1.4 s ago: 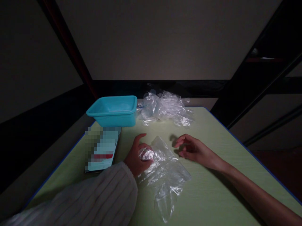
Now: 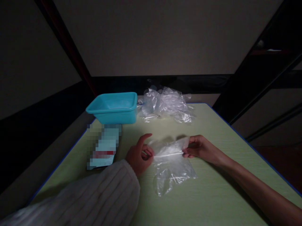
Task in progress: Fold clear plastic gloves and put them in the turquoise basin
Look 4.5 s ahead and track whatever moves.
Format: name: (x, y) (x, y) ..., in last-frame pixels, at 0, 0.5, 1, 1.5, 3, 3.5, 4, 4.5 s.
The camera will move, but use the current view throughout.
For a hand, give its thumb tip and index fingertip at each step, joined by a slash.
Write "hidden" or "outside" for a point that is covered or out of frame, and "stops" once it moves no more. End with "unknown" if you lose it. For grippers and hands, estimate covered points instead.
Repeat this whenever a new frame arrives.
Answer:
clear plastic glove: (171, 164) (173, 170) (174, 171) (175, 170) (173, 174) (174, 171) (174, 173) (177, 176)
left hand: (151, 157)/(153, 136) (150, 160)/(159, 153) (155, 168)/(168, 166) (150, 172)/(164, 165) outside/(175, 187) (161, 188)/(169, 164) (155, 166)/(162, 153) (155, 167)/(162, 154)
right hand: (180, 153)/(186, 152) (185, 155)/(187, 161) (182, 158)/(184, 151) (188, 151)/(184, 151) (185, 196)/(170, 152) (180, 161)/(183, 155) (184, 167)/(185, 160) (194, 177)/(182, 165)

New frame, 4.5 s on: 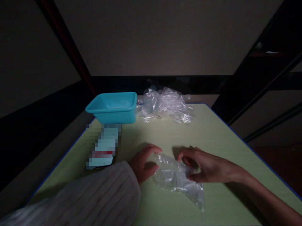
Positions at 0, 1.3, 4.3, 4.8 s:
clear plastic glove: (176, 176) (169, 171) (164, 153) (164, 153)
left hand: (155, 167)/(162, 154) (162, 163)/(159, 166) (155, 147)/(156, 144) (157, 154)/(156, 144)
right hand: (193, 176)/(181, 165) (174, 156)/(169, 136) (170, 147)/(165, 147) (171, 146)/(165, 147)

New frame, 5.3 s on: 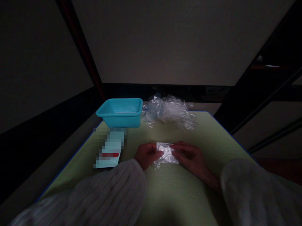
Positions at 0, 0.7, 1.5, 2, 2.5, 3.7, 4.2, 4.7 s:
clear plastic glove: (166, 153) (167, 156) (166, 153) (167, 152) (169, 154) (195, 155) (183, 153) (155, 152)
turquoise plastic basin: (121, 112) (121, 112) (121, 112) (121, 112) (121, 112) (148, 130) hidden hidden
left hand: (164, 153)/(158, 155) (163, 156)/(159, 144) (162, 157)/(164, 149) (146, 137)/(138, 129) (115, 114)/(119, 113) (125, 125)/(122, 127) unknown
right hand: (172, 153)/(169, 149) (169, 152)/(170, 144) (170, 153)/(173, 148) (170, 153)/(170, 150) (170, 154)/(171, 151) (200, 149)/(198, 145) (187, 145)/(181, 141) (155, 154)/(148, 150)

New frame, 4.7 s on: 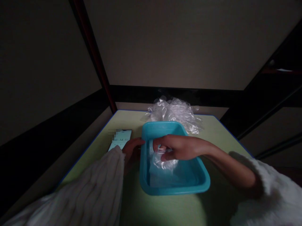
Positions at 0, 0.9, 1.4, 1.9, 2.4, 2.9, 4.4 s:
clear plastic glove: (165, 158) (162, 161) (162, 163) (161, 164) (161, 162) (155, 140) hidden
turquoise plastic basin: hidden (172, 159) (172, 158) (172, 158) (172, 158) (161, 138) (121, 114)
right hand: (164, 160)/(157, 155) (158, 159)/(152, 152) (166, 163)/(157, 164) (171, 174)/(158, 176) (165, 161)/(155, 161) (193, 127)/(194, 125) (181, 148)/(176, 147)

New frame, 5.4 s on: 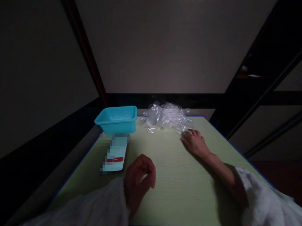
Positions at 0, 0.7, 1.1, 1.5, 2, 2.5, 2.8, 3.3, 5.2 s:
clear plastic glove: hidden (177, 121) (176, 129) (171, 146) (167, 146) (170, 166) (169, 164) (170, 166) (167, 170)
left hand: (157, 171)/(152, 171) (163, 165)/(157, 165) (164, 161)/(159, 155) (159, 160)/(154, 150) (152, 158)/(149, 148) (148, 153)/(152, 149) (178, 206)/(185, 182) outside/(184, 197) unknown
right hand: (183, 138)/(184, 133) (183, 137)/(181, 129) (173, 151)/(167, 143) (169, 185)/(157, 181) (179, 163)/(172, 148) (179, 170)/(173, 174) (181, 151)/(177, 147) (187, 153)/(182, 144) (166, 158)/(160, 146)

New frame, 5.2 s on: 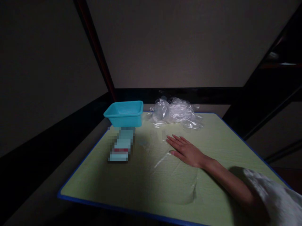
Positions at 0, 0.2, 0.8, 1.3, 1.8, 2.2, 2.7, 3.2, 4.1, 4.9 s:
clear plastic glove: (170, 164) (170, 164) (175, 161) (187, 172) (190, 171) (188, 166) (181, 161) (179, 157) (174, 157) (173, 154)
right hand: (170, 152)/(165, 141) (170, 152)/(165, 140) (177, 156)/(174, 141) (168, 163)/(160, 151) (173, 148)/(169, 136) (184, 144)/(183, 132) (187, 190)/(183, 181) (183, 182)/(175, 176) (189, 156)/(184, 154) (186, 148)/(184, 152)

